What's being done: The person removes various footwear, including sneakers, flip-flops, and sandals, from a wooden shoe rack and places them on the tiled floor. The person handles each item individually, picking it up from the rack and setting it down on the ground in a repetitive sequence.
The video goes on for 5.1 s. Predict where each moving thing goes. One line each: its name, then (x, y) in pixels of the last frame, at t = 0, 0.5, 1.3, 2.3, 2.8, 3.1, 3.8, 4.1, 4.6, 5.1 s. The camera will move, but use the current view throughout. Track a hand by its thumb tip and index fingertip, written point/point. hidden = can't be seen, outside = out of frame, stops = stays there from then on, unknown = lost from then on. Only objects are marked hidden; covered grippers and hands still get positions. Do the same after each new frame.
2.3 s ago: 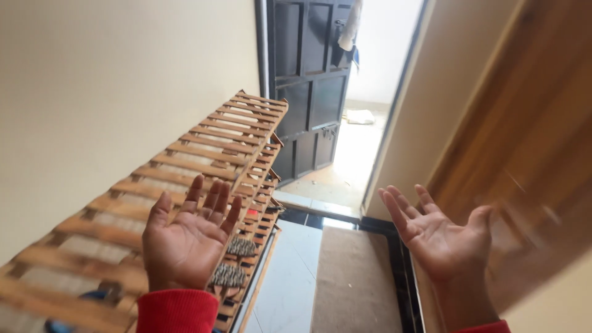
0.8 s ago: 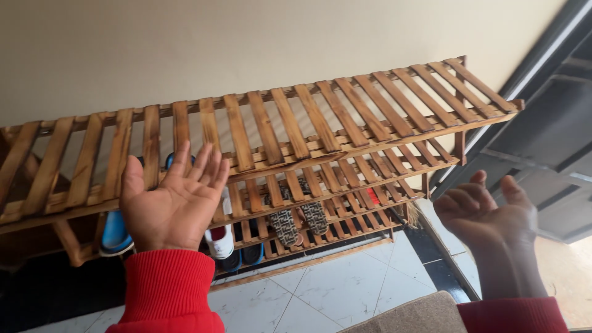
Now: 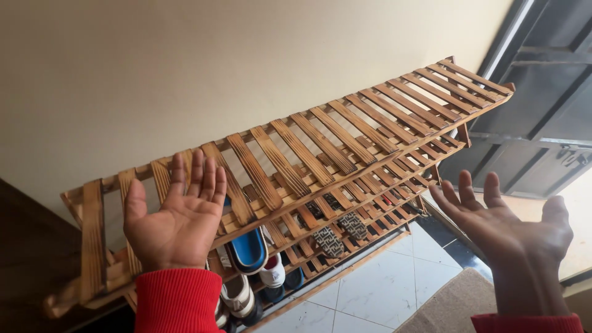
blue slide sandal with tan buckled strap: (242, 236) (242, 236) (242, 236) (242, 236) (242, 236) (242, 236) (242, 236) (231, 237) (274, 269) (356, 287)
left hand: (132, 177)/(179, 152) (173, 175)/(196, 160) (268, 193)/(268, 182) outside/(46, 234) outside outside/(9, 221) outside/(41, 214) (40, 219)/(76, 201) (87, 231)/(114, 228) (297, 238)/(313, 241)
right hand: (561, 202)/(490, 175) (534, 185)/(527, 172) (578, 173)/(567, 174) (428, 205)/(425, 213) (376, 215)/(375, 231) (336, 213)/(329, 215) (251, 285)/(240, 263) (261, 258)/(268, 252) (317, 273)/(317, 275) (449, 300)/(447, 293)

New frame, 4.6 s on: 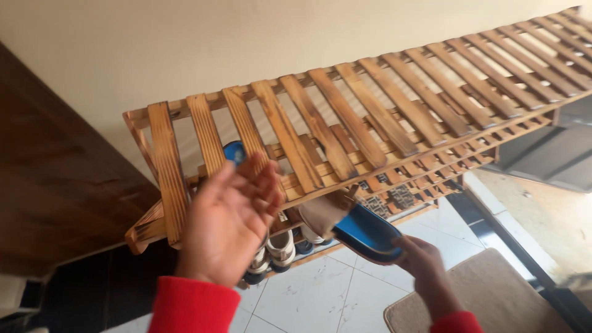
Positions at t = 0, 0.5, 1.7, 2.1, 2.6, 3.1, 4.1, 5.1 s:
blue slide sandal with tan buckled strap: (352, 227) (490, 267) outside outside hidden hidden outside outside
left hand: (231, 161)/(256, 161) (428, 203)/(430, 208) outside outside outside unknown
right hand: (397, 238)/(392, 239) outside/(585, 287) unknown

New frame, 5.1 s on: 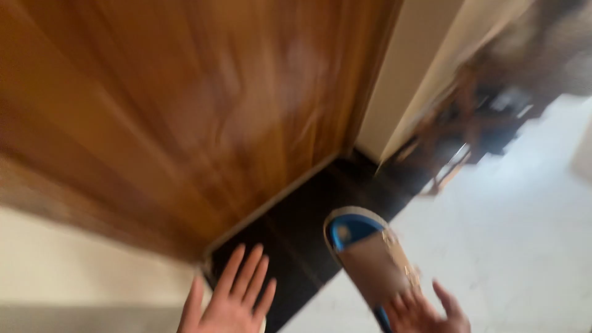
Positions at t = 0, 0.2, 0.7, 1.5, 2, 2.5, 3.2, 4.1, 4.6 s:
blue slide sandal with tan buckled strap: (372, 266) (346, 264) (334, 257) (318, 255) (305, 258) stops
left hand: (193, 276)/(240, 248) (204, 275)/(237, 246) (208, 269)/(234, 241) (199, 267)/(223, 243) (184, 267)/(215, 236) (171, 274)/(210, 232) (19, 84)/(166, 44) outside outside
right hand: (428, 266)/(396, 266) (385, 266)/(361, 273) (344, 262)/(332, 266) (337, 259)/(324, 266) (343, 248)/(329, 242) (360, 245)/(348, 245) outside/(540, 41) unknown

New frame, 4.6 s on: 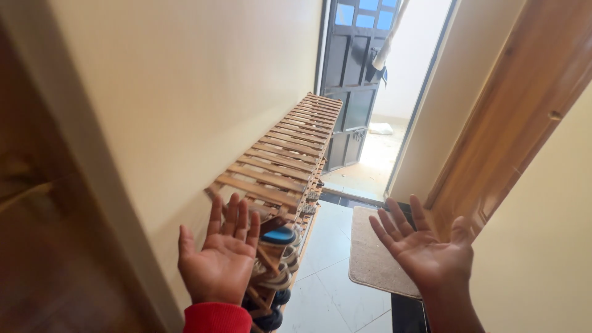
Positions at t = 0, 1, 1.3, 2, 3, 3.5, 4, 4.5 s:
left hand: (182, 226)/(219, 199) (317, 121)/(326, 114) (310, 118)/(316, 112) (310, 105)/(313, 102) (350, 146)/(336, 140) (332, 164)/(321, 151) (321, 176)/(301, 165) (292, 191)/(274, 177)
right hand: (467, 223)/(411, 200) (415, 138)/(410, 132) (393, 121)/(387, 119) (362, 110)/(361, 110) (354, 117)/(356, 114) (341, 125)/(344, 123) (350, 123)/(347, 121) (338, 141)/(340, 140)

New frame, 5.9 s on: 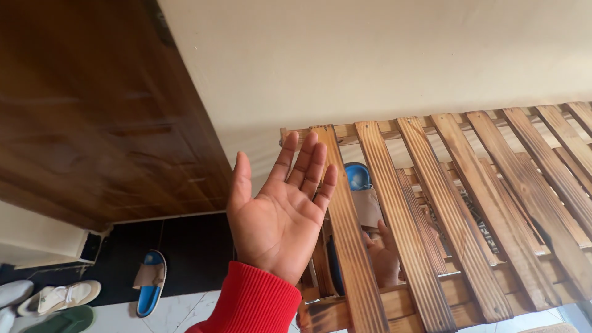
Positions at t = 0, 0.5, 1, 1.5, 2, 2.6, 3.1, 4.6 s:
blue slide sandal with tan buckled strap: (363, 211) (354, 224) (429, 273) outside hidden hidden hidden hidden
left hand: (239, 154)/(293, 138) (252, 147)/(311, 127) (291, 132)/(363, 120) (372, 134)/(454, 166) outside unknown
right hand: (385, 227)/(369, 222) (389, 223)/(375, 218) (439, 273)/(439, 263) outside unknown

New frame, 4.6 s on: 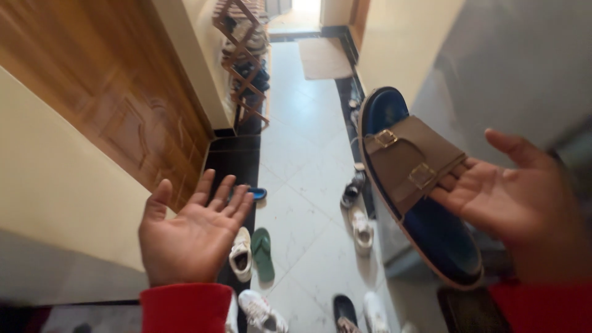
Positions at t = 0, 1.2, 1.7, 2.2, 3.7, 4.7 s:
blue slide sandal with tan buckled strap: (418, 183) hidden hidden hidden outside outside

